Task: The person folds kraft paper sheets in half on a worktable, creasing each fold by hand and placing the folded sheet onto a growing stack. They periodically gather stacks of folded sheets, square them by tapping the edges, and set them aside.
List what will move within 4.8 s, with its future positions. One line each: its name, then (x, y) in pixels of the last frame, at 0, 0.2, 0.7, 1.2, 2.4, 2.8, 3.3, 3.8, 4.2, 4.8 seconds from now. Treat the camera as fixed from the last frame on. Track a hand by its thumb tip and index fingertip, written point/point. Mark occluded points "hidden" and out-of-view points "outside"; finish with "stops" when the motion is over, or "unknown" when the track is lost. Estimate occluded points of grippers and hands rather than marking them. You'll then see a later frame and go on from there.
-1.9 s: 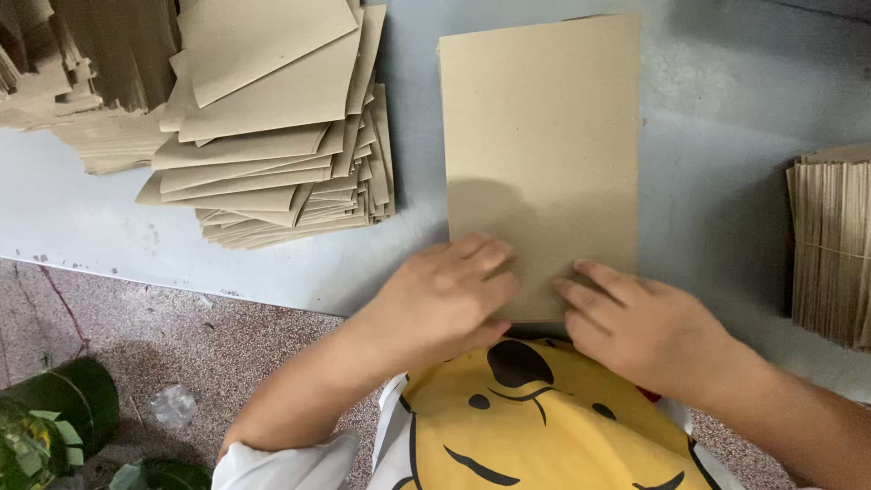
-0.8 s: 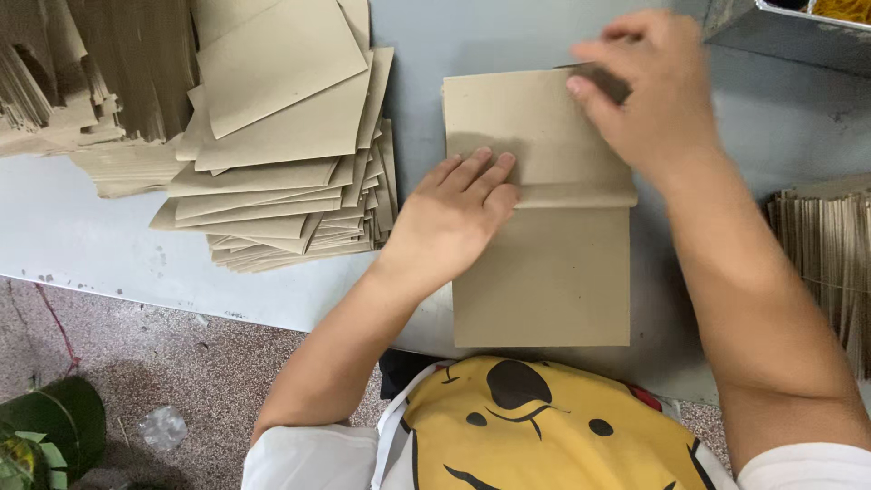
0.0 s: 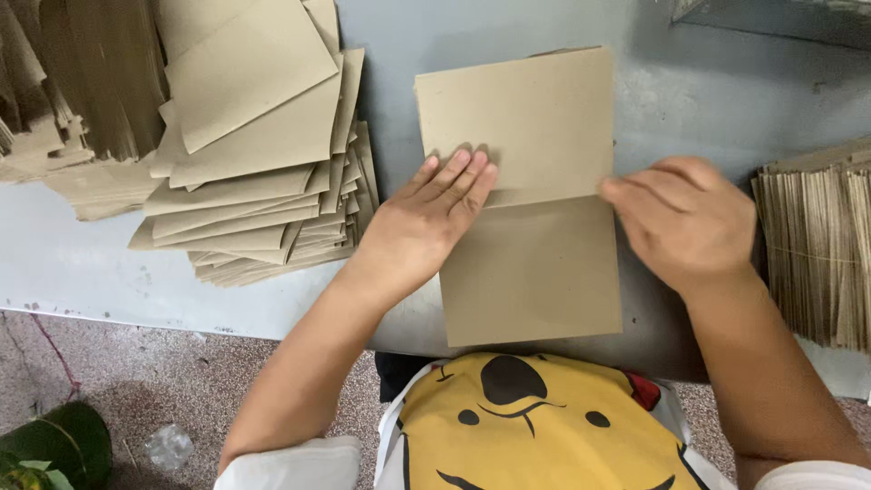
kraft paper sheet: (517, 129) (510, 131) (274, 82) stops
kraft paper sheet: (531, 272) (531, 272) (531, 272) (531, 272) (509, 147) (512, 130) (504, 127) (498, 165) (220, 85) (274, 104)
left hand: (458, 211)/(486, 162) (432, 207)/(458, 155) (225, 155)/(238, 88) (489, 336)/(492, 301) (489, 234)/(518, 195) (483, 208)/(502, 172) (459, 199)/(476, 167) (440, 224)/(445, 188) (105, 134)/(111, 90) (456, 333)/(451, 296)
right hand: (628, 184)/(615, 184) (612, 236)/(619, 225) (569, 338)/(555, 293) (554, 325)/(540, 286) (547, 91)/(539, 86) (557, 68)/(544, 64) (543, 62)/(537, 57) (567, 201)/(556, 193) (604, 273)/(608, 261) (549, 316)/(541, 289)

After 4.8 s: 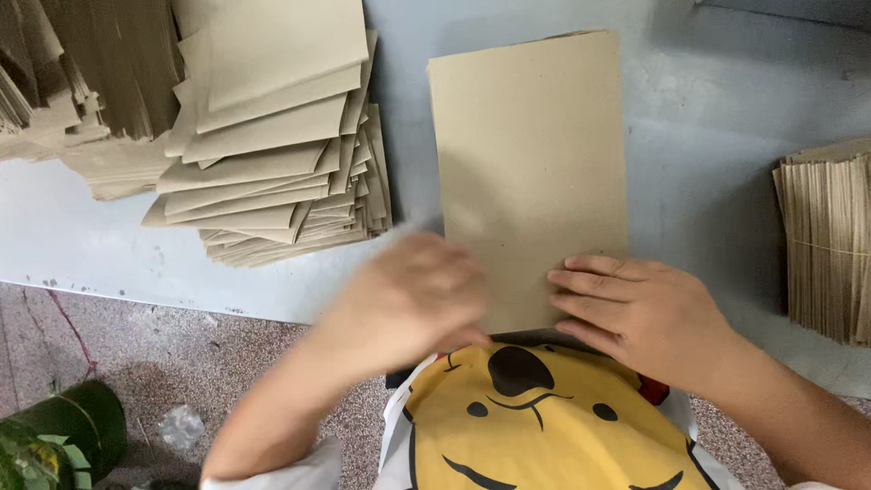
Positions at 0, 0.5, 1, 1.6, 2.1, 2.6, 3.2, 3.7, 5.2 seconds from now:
kraft paper sheet: (531, 184) (538, 137) (530, 80) (546, 160) (259, 14) (332, 38) stops
kraft paper sheet: hidden (539, 181) (539, 181) (539, 181) (539, 181) (539, 181) (539, 181) (548, 164) (551, 134)
left hand: (466, 342)/(463, 304) (493, 229)/(527, 198) (476, 155)/(493, 122) (462, 231)/(479, 197) (152, 114)/(189, 64) (491, 356)/(485, 309) (504, 348)/(510, 304) (509, 328)/(504, 301) (513, 213)/(532, 181)
right hand: (566, 328)/(558, 299) (586, 89)/(598, 93) (560, 7)/(562, 8) (597, 231)/(569, 224) (578, 335)/(573, 290) (585, 337)/(574, 320) (589, 334)/(578, 310) (592, 322)/(585, 304) (589, 86)/(585, 71)

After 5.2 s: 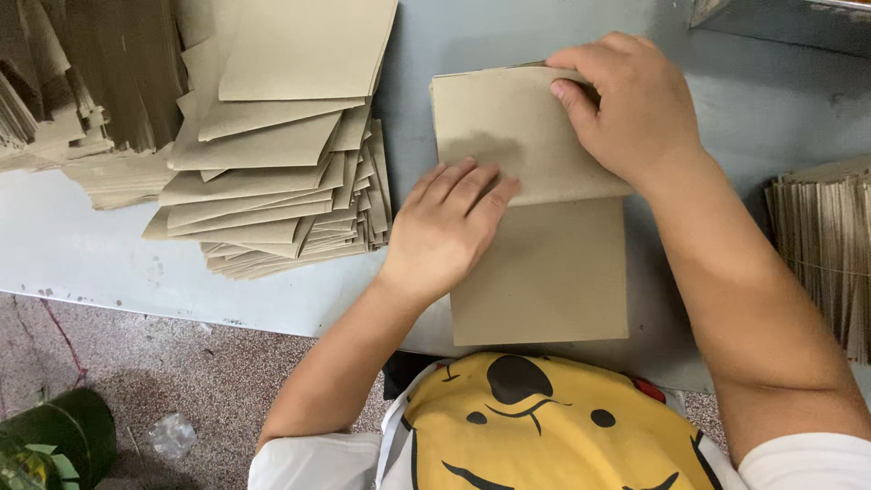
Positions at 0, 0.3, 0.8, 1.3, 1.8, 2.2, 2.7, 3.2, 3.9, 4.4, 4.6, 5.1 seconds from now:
kraft paper sheet: (528, 136) (529, 135) (536, 164) (556, 254) (380, 146) (373, 136) stops
kraft paper sheet: (540, 272) (540, 272) (540, 272) (540, 272) (540, 272) (540, 272) (535, 248) (541, 186) (525, 181) (524, 241) (436, 161) (363, 120)
left hand: (490, 214)/(507, 182) (480, 210)/(487, 190) (492, 245)/(500, 221) (516, 294)/(526, 270) (291, 192)/(301, 164) (450, 288)/(446, 260) (508, 357)/(509, 327) (509, 235)/(524, 214) (485, 220)/(492, 204) (475, 267)/(480, 257) (323, 186)/(341, 159) (452, 299)/(449, 288)
right hand: (564, 88)/(560, 73) (566, 86)/(566, 62) (564, 226)/(570, 227) (585, 293)/(579, 287) (576, 352)/(579, 326) (560, 358)/(551, 323) (573, 347)/(563, 331) (558, 129)/(552, 127) (527, 210)/(525, 191) (632, 269)/(637, 274) (626, 289)/(624, 274) (559, 334)/(557, 312)

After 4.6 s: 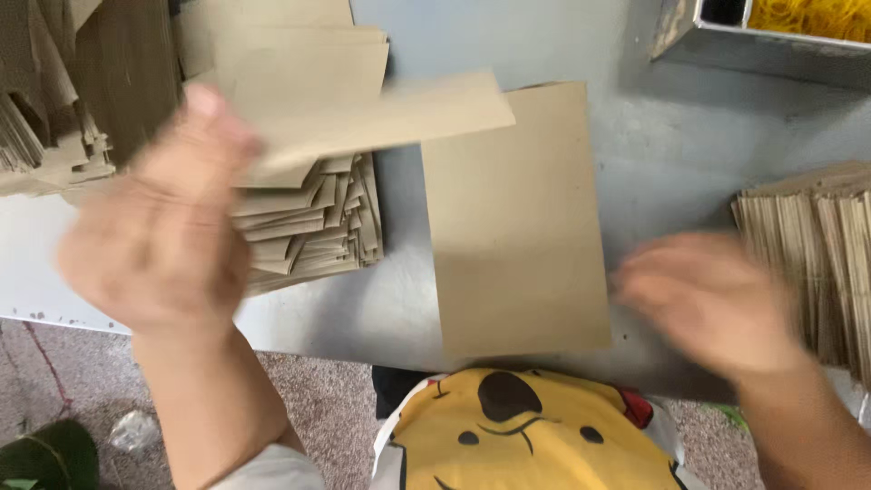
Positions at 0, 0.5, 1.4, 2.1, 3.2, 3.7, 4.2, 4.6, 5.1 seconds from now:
kraft paper sheet: (374, 120) (299, 88) (299, 88) (299, 88) (299, 88) (299, 88) (299, 88) hidden hidden
kraft paper sheet: (517, 225) (517, 225) (507, 221) (505, 167) (488, 139) (319, 129) stops
kraft paper sheet: hidden hidden hidden (519, 292) (519, 292) (509, 214) (507, 201) (507, 220) (507, 220)
left hand: (227, 151)/(247, 113) (413, 304)/(407, 291) (479, 350)/(481, 334) (460, 196)/(443, 167) (371, 185)/(388, 141) (403, 267)/(422, 252) (480, 292)/(439, 231) (477, 363)/(489, 319) (480, 357)/(487, 324)
right hand: (621, 288)/(618, 270) (545, 347)/(542, 320) (542, 361)/(536, 320) (584, 192)/(604, 137) (553, 354)/(547, 321) (560, 293)/(563, 287) (561, 237)/(555, 227) (556, 358)/(552, 337) (563, 365)/(552, 325)

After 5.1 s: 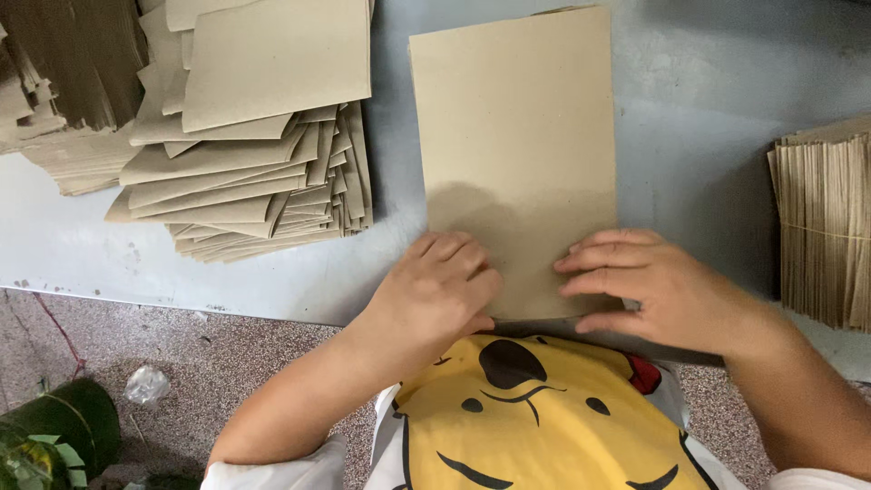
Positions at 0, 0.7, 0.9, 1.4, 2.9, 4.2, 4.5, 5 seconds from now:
kraft paper sheet: (516, 166) (523, 174) (522, 152) (526, 224) (516, 196) (277, 51) (269, 69) (269, 69)
left hand: (483, 329)/(491, 291) (424, 273)/(463, 241) (457, 231)/(467, 206) (465, 283)/(468, 266) (475, 258)/(457, 209) (324, 188)/(323, 151) (477, 328)/(479, 312) (468, 328)/(475, 312)
right hand: (581, 335)/(568, 290) (607, 275)/(580, 225) (639, 283)/(601, 200) (617, 296)/(592, 251) (590, 208)/(612, 166) (568, 314)/(563, 299) (577, 317)/(554, 295) (564, 322)/(551, 301)

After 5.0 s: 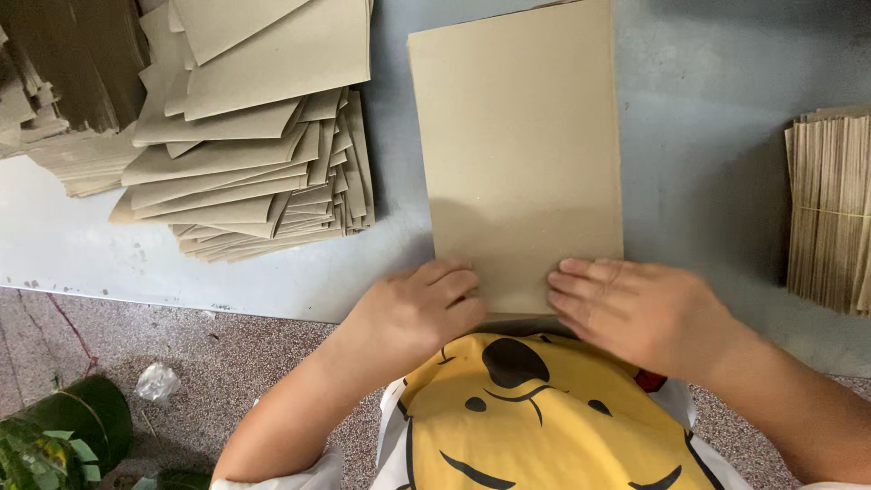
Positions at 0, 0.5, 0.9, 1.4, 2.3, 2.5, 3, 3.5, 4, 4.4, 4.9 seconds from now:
kraft paper sheet: (517, 161) (517, 163) (520, 166) (512, 124) (505, 127) (497, 135) (497, 120) (307, 93) stops
kraft paper sheet: hidden hidden hidden (526, 268) (526, 268) (526, 268) (526, 268) (513, 184) (503, 140) (500, 145) (507, 143)
left hand: (461, 324)/(469, 306) (483, 329)/(482, 311) (436, 263)/(458, 240) (450, 200)/(391, 116) (433, 219)/(415, 181) (475, 229)/(480, 185) (368, 162)/(397, 120) (446, 346)/(463, 278) (454, 182)/(404, 125) (469, 194)/(437, 156) (441, 220)/(424, 196)
right hand: (570, 317)/(556, 293) (597, 318)/(597, 306) (602, 263)/(605, 235) (596, 166)/(617, 108) (610, 238)/(624, 187) (558, 344)/(556, 298) (568, 330)/(556, 289) (576, 313)/(575, 299) (567, 171)/(620, 95) (560, 182)/(578, 135) (593, 252)/(615, 204)

